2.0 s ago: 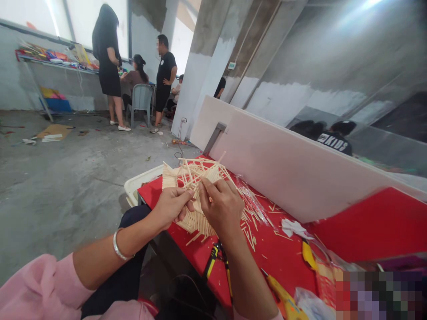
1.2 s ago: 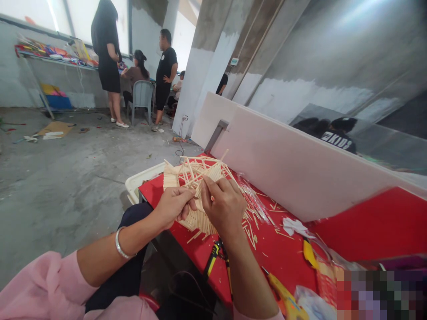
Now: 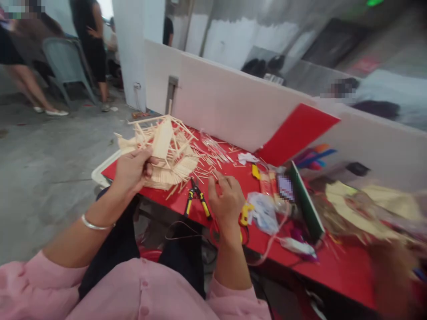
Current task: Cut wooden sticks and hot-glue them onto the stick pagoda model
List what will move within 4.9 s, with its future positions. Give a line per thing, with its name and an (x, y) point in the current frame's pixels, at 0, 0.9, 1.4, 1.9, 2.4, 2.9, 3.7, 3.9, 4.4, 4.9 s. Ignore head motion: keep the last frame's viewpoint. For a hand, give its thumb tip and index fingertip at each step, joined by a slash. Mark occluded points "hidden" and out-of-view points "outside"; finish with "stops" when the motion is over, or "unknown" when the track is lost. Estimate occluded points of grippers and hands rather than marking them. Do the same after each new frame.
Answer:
yellow hot glue gun: (246, 212) (256, 169) (179, 121) (176, 118) (171, 118) (172, 115) (168, 116) (167, 118) (163, 132) (159, 138)
right hand: (215, 181)/(217, 172) (243, 184)/(249, 190) (187, 134)/(198, 124) (186, 131)/(196, 118) (187, 133)/(194, 120) (188, 130)/(197, 119) (188, 133)/(195, 117) (188, 133)/(196, 119) (186, 145)/(192, 136) (187, 152)/(191, 139)

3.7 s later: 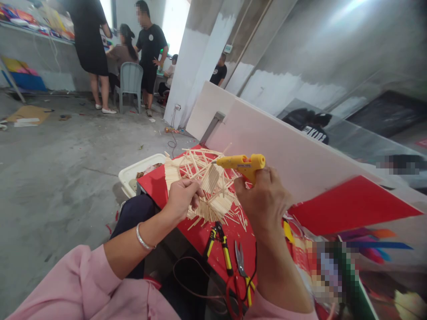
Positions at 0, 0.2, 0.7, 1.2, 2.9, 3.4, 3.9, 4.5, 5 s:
yellow hot glue gun: (243, 164) (243, 166) (238, 179) (236, 185) (273, 251) (265, 258) stops
right hand: (244, 177)/(255, 164) (244, 177)/(255, 166) (241, 189)/(248, 182) (240, 196)/(246, 185) (276, 256)/(271, 266) (243, 209)/(239, 194) (213, 192)/(204, 177) stops

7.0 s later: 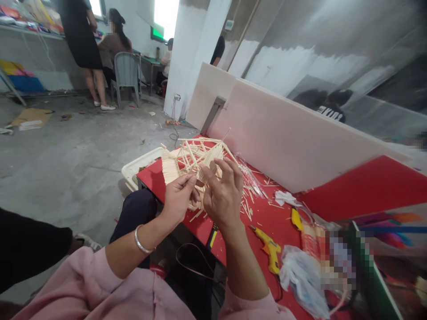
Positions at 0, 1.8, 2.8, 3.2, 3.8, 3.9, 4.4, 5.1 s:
wooden stick pagoda model: (200, 172) (200, 172) (228, 179) (224, 180) (234, 177) stops

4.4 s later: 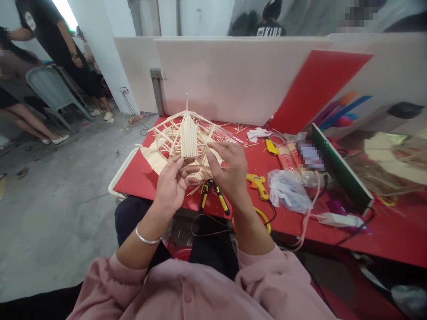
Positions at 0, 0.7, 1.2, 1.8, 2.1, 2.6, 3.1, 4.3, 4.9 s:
thin wooden stick: hidden hidden hidden hidden hidden hidden (202, 183) (209, 190) (205, 175)
left hand: (184, 158)/(185, 157) (178, 148)/(184, 148) (181, 147)/(186, 148) (186, 156)/(189, 155) (209, 191)/(212, 195) (195, 183)/(197, 186) (199, 186)/(197, 187) (211, 193)/(206, 204) (206, 182)/(206, 191)
right hand: (209, 152)/(206, 146) (208, 143)/(203, 136) (208, 143)/(203, 136) (230, 161)/(232, 144) (240, 189)/(237, 185) (215, 193)/(209, 189) (220, 191)/(215, 186) (213, 180)/(211, 191) (209, 155)/(209, 151)

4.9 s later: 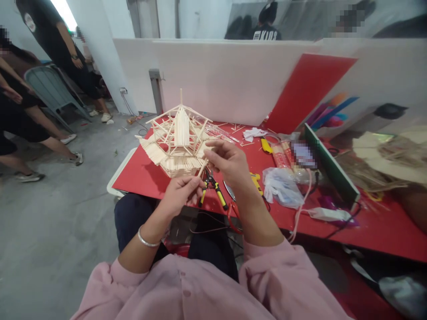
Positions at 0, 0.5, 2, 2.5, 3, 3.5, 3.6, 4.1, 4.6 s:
thin wooden stick: (202, 170) (173, 134) (174, 134) (174, 133) (174, 133) (174, 133) (174, 133) (171, 129) (172, 129)
left hand: (202, 176)/(202, 185) (176, 146)/(175, 148) (176, 144)/(178, 151) (175, 146)/(179, 151) (175, 143)/(179, 152) (175, 143)/(179, 154) (174, 143)/(178, 155) (169, 125)/(170, 130) (173, 124)/(169, 127)
right hand: (205, 151)/(205, 148) (169, 113)/(171, 116) (170, 115)/(171, 116) (170, 115)/(170, 116) (170, 115)/(171, 117) stops

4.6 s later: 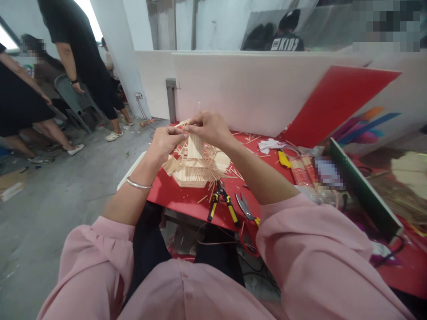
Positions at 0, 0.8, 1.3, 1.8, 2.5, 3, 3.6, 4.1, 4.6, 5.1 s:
black and yellow pliers: (221, 198) (221, 198) (221, 198) (224, 193) (236, 199) (236, 206) (236, 215) (235, 216) (237, 215) (231, 217)
thin wooden stick: (187, 139) (187, 137) (217, 180) (223, 204) (217, 202) (227, 201) (225, 195) (232, 195) (234, 198) (231, 200)
left hand: (189, 134)/(185, 137) (190, 136)/(189, 140) (218, 180)/(216, 180) (229, 199)/(224, 199) (223, 197)/(220, 199) (233, 198)/(228, 199) (228, 194)/(230, 196) (231, 197)/(234, 199) (234, 199)/(239, 202) (230, 200)/(232, 207)
right hand: (185, 127)/(186, 129) (184, 123)/(188, 128) (220, 168)/(218, 165) (214, 210)/(228, 198) (242, 204)/(239, 198) unknown

